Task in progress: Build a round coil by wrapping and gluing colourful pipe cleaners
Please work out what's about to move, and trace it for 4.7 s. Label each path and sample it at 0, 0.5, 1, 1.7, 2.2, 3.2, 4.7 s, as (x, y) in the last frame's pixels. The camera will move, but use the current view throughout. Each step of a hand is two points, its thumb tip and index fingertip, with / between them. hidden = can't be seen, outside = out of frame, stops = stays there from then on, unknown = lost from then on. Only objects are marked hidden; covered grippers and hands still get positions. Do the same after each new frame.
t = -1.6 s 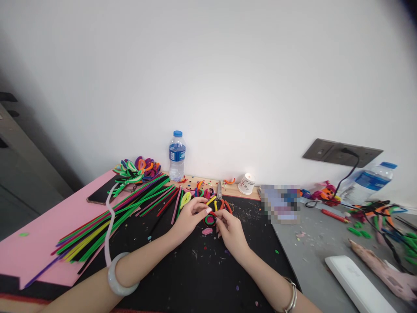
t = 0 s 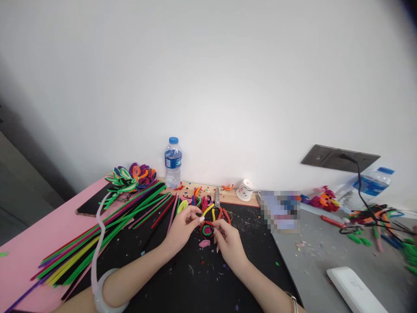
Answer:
left hand: (204, 218)/(202, 214) (208, 222)/(205, 212) (208, 222)/(205, 215) (205, 212)/(205, 210) (203, 215)/(201, 214) (197, 209)/(196, 209) (198, 208)/(190, 224)

